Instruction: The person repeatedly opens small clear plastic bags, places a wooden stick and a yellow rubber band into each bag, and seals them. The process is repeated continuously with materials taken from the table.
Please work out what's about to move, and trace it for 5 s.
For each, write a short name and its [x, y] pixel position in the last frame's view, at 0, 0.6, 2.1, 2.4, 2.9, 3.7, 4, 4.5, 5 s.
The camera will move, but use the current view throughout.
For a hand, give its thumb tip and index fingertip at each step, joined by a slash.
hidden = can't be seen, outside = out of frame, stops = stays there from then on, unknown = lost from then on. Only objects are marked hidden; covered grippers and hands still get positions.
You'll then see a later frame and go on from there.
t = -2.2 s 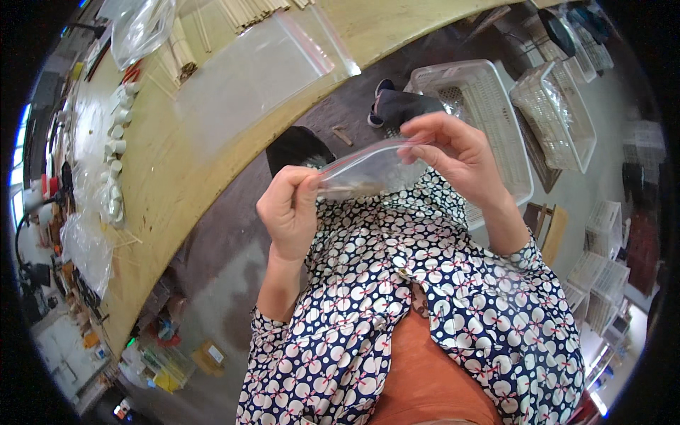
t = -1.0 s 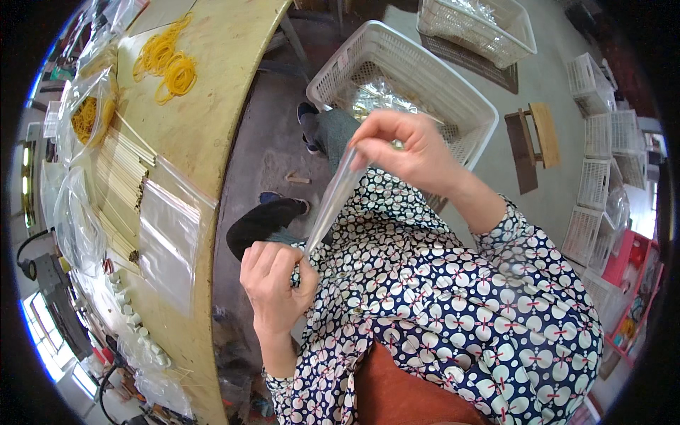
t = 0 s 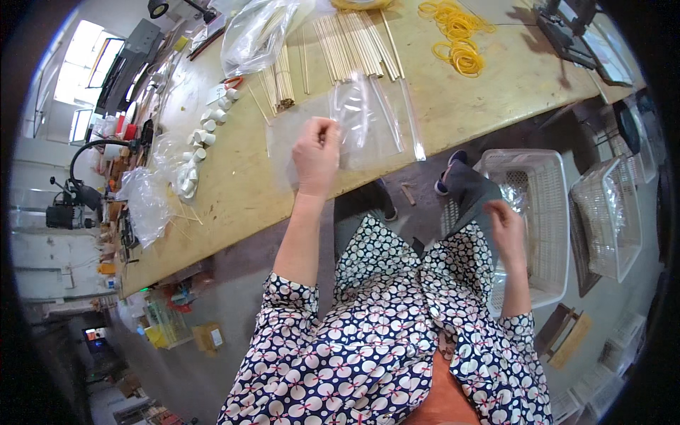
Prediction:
clear zip bag: [345, 125] [399, 213] [374, 223] [388, 230] [383, 226] [391, 220] [409, 231] [416, 224] [410, 221]
small white plastic caps: hidden hidden [189, 149] [189, 149] [199, 142] [405, 217] [414, 220] [428, 224] [417, 220]
left hand: [335, 123]/[332, 130] [380, 218]/[376, 217] [333, 208]/[329, 199] [220, 131]/[203, 125] [224, 133]/[212, 127] [310, 130]/[308, 126] [256, 98]/[251, 106] [238, 94]/[241, 87] [391, 202]/[387, 192]
right hand: [490, 209]/[486, 205] [425, 219]/[421, 229] [422, 232]/[417, 223] [427, 235]/[421, 230] [417, 238]/[417, 232] [421, 241]/[424, 237] [432, 250]/[435, 245] [436, 245]/[437, 240] [429, 246]/[429, 237]

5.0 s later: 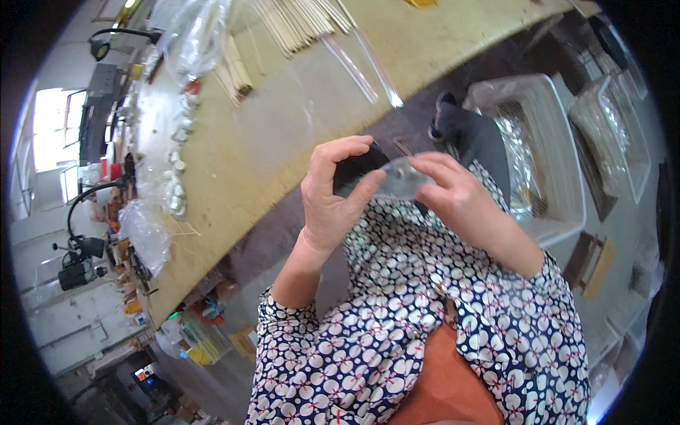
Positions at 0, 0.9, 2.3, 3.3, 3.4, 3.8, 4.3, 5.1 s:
clear zip bag: [399, 180] [413, 183] [397, 171] [404, 182] [402, 182] [403, 186] [417, 182] [440, 170]
thin wooden skewers: hidden [230, 74] [299, 132] [397, 179] [402, 178] [401, 186] [414, 184] [434, 171]
thick wooden dowels: hidden hidden hidden hidden hidden hidden [326, 0] [305, 30]
left hand: [374, 164]/[365, 154] [238, 55]/[233, 61] [350, 143]/[346, 128] [382, 190]/[380, 183] [385, 189]/[384, 182] [378, 203]/[378, 196] [384, 196]/[390, 186] [311, 1]/[301, 7]
right hand: [430, 201]/[428, 192] [445, 206]/[445, 199] [436, 193]/[435, 186] [434, 204]/[437, 197] [434, 206]/[437, 199] [442, 207]/[440, 198] [451, 198]/[449, 192] [469, 191]/[467, 182]

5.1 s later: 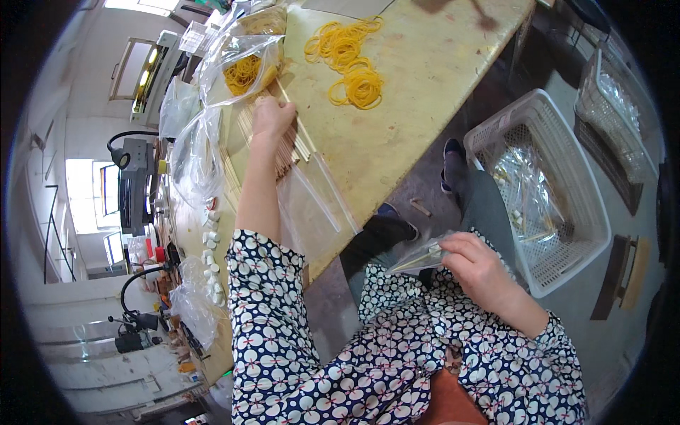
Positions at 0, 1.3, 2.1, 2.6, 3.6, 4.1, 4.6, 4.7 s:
clear zip bag: [423, 256] [404, 279] [417, 266] [415, 264] [416, 270] [411, 270] [404, 273] [396, 271]
thin wooden skewers: [416, 258] [399, 280] [411, 269] [411, 268] [411, 271] [410, 271] [394, 275] [392, 275]
thick wooden dowels: [293, 136] [393, 286] [411, 271] [411, 270] [408, 276] [402, 278] [383, 284] [381, 285]
bunch of yellow rubber bands: hidden hidden [356, 80] [334, 86] [388, 218] [387, 255] [397, 273] [398, 272]
left hand: [289, 107]/[284, 113] [344, 269]/[344, 260] [353, 82]/[355, 67] [324, 80]/[323, 81] [357, 208]/[379, 210] [361, 248]/[382, 247] [383, 267]/[395, 261] [364, 263]/[376, 254]
right hand: [453, 268]/[449, 261] [439, 288]/[433, 281] [442, 281]/[440, 272] [441, 276]/[439, 268] [446, 277]/[442, 272] [441, 278]/[438, 275] [425, 284]/[425, 279] [424, 283]/[423, 279]

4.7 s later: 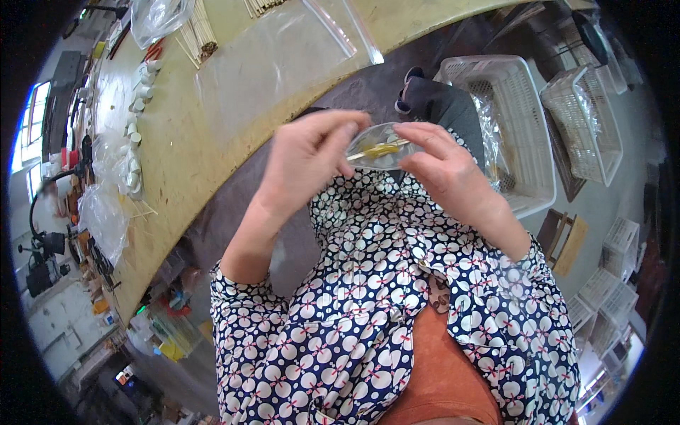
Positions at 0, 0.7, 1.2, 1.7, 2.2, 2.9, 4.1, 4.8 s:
clear zip bag: [379, 148] [368, 161] [377, 155] [360, 159] [372, 158] [382, 145] [498, 132] hidden
clear zip bag: [273, 67] [273, 67] [273, 67] [273, 67] [273, 67] [273, 67] [269, 66] [344, 132]
thin wooden skewers: [372, 152] [360, 163] [359, 162] [358, 161] hidden hidden hidden hidden
thick wooden dowels: [370, 152] [360, 163] [359, 162] [358, 161] hidden hidden hidden hidden
left hand: [345, 124]/[360, 119] [347, 174]/[345, 160] [338, 179]/[337, 173] [346, 189]/[330, 148] [323, 175]/[332, 175] [366, 153]/[369, 135] [280, 62]/[268, 69] [356, 168]/[349, 169]
right hand: [413, 168]/[414, 162] [398, 187]/[395, 174] [379, 199]/[377, 183] [407, 172]/[405, 163] [412, 143]/[409, 135] [408, 131]/[406, 125] [519, 152]/[520, 146] [387, 169]/[387, 182]

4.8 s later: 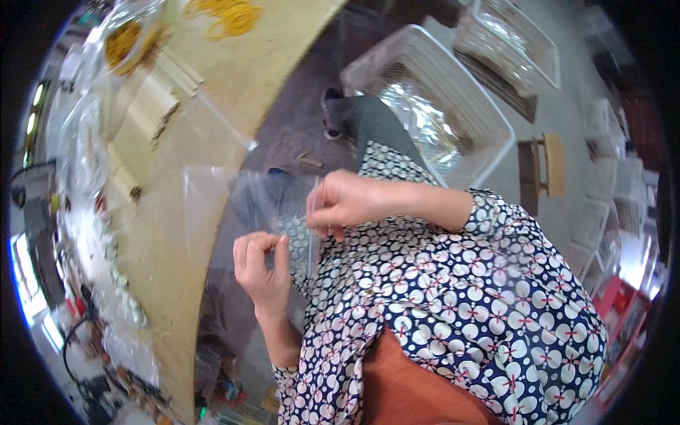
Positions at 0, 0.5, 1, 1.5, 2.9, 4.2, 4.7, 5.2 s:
clear zip bag: [260, 212] [304, 211] [304, 200] [314, 195] [268, 235] [293, 222] [297, 215] [298, 215]
small white plastic caps: hidden hidden hidden [119, 282] [118, 296] [289, 225] [292, 217] [299, 223]
left hand: [286, 236]/[278, 242] [320, 224]/[313, 217] [311, 213]/[307, 215] [322, 216]/[318, 215] [121, 259]/[110, 264] [123, 208]/[125, 222] [119, 190]/[119, 196] [118, 206]/[121, 207]
right hand: [311, 223]/[319, 232] [311, 215]/[321, 223] [318, 215]/[330, 226] [315, 203]/[328, 215] [305, 221]/[291, 227] [329, 223]/[327, 220] [332, 219]/[331, 215] [333, 218]/[331, 215]

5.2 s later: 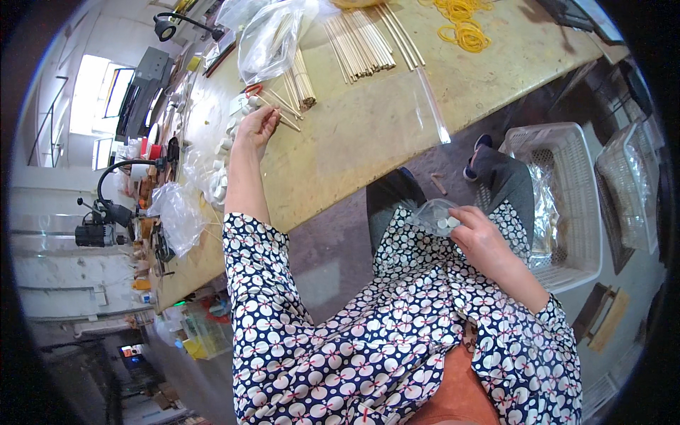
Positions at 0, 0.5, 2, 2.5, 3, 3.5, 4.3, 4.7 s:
clear zip bag: [433, 218] [430, 205] [448, 210] [435, 205] [441, 210] [430, 212] [446, 203] [450, 209]
small white plastic caps: [446, 222] [449, 212] [467, 210] hidden hidden hidden hidden hidden
short wooden stick: [278, 113] [400, 186] hidden hidden hidden hidden hidden hidden
thin wooden skewers: hidden hidden [317, 83] [378, 192] [396, 213] [427, 215] [440, 206] [447, 209]
thick wooden dowels: [399, 37] [399, 37] [399, 37] [399, 37] [399, 37] [399, 37] [399, 37] [380, 59]
left hand: [270, 104]/[273, 106] [396, 183]/[390, 175] [303, 52]/[306, 54] [419, 199]/[417, 188] [379, 214]/[377, 208] [424, 225]/[422, 210] [405, 148]/[403, 142] [391, 52]/[375, 57]
right hand: [459, 238]/[459, 235] [461, 227]/[461, 221] [474, 231]/[474, 226] [460, 226]/[458, 220] [465, 224]/[464, 218] [458, 234]/[454, 223] [477, 223]/[472, 213] [475, 229]/[474, 220]

